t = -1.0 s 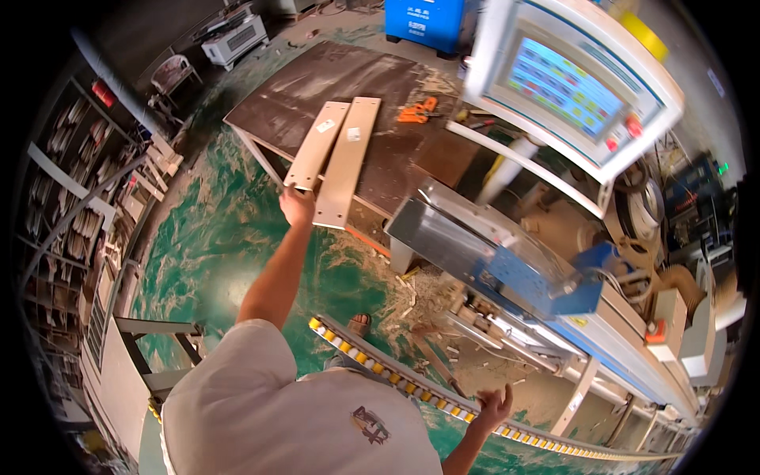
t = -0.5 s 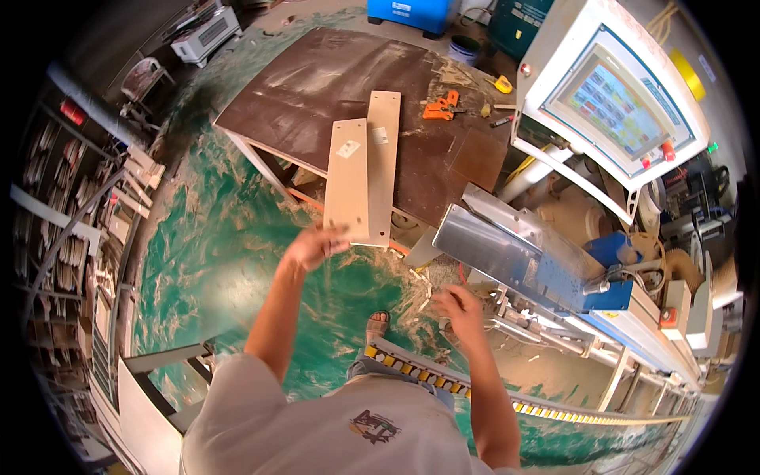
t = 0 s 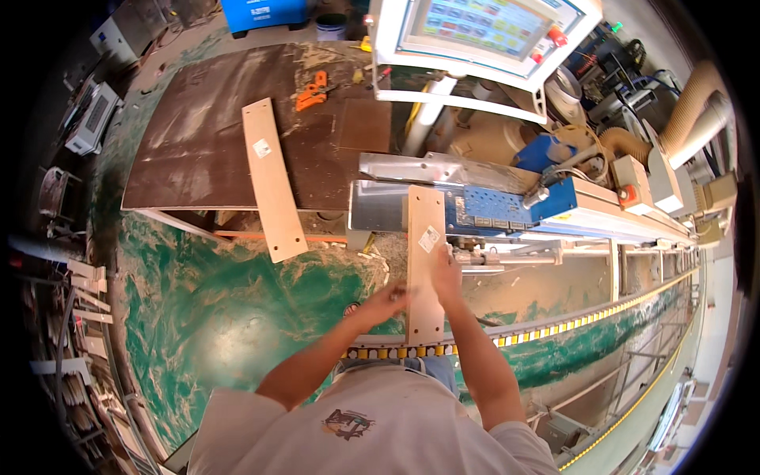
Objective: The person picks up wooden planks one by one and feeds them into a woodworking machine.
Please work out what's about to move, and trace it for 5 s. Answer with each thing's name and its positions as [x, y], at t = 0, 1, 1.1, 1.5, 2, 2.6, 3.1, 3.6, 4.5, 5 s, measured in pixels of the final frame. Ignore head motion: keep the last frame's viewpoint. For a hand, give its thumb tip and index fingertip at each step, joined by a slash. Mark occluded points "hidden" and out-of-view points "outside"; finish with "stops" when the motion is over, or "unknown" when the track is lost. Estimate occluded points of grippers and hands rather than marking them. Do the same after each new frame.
shorter light wooden plank with label: [425, 264] [485, 266] [496, 268] [519, 274] [560, 268] hidden hidden hidden hidden hidden
longer light wooden plank with label: [271, 180] [271, 180] [271, 180] [271, 180] [271, 180] [286, 180] [344, 251] [448, 277] [497, 284] [527, 289]
left hand: [414, 296]/[406, 287] [466, 237]/[460, 244] [477, 237]/[472, 246] [505, 239]/[498, 244] [499, 235]/[493, 247] [306, 232]/[296, 224] [376, 310]/[368, 286] [432, 239]/[430, 244] [476, 236]/[472, 241] [508, 235]/[504, 239]
right hand: [441, 245]/[433, 259] [498, 237]/[487, 251] [507, 238]/[496, 253] [530, 240]/[519, 251] [569, 274]/[563, 273] [442, 260]/[438, 252] [358, 222]/[366, 230] [465, 264]/[460, 275] [502, 248]/[491, 258] [529, 247]/[518, 254]

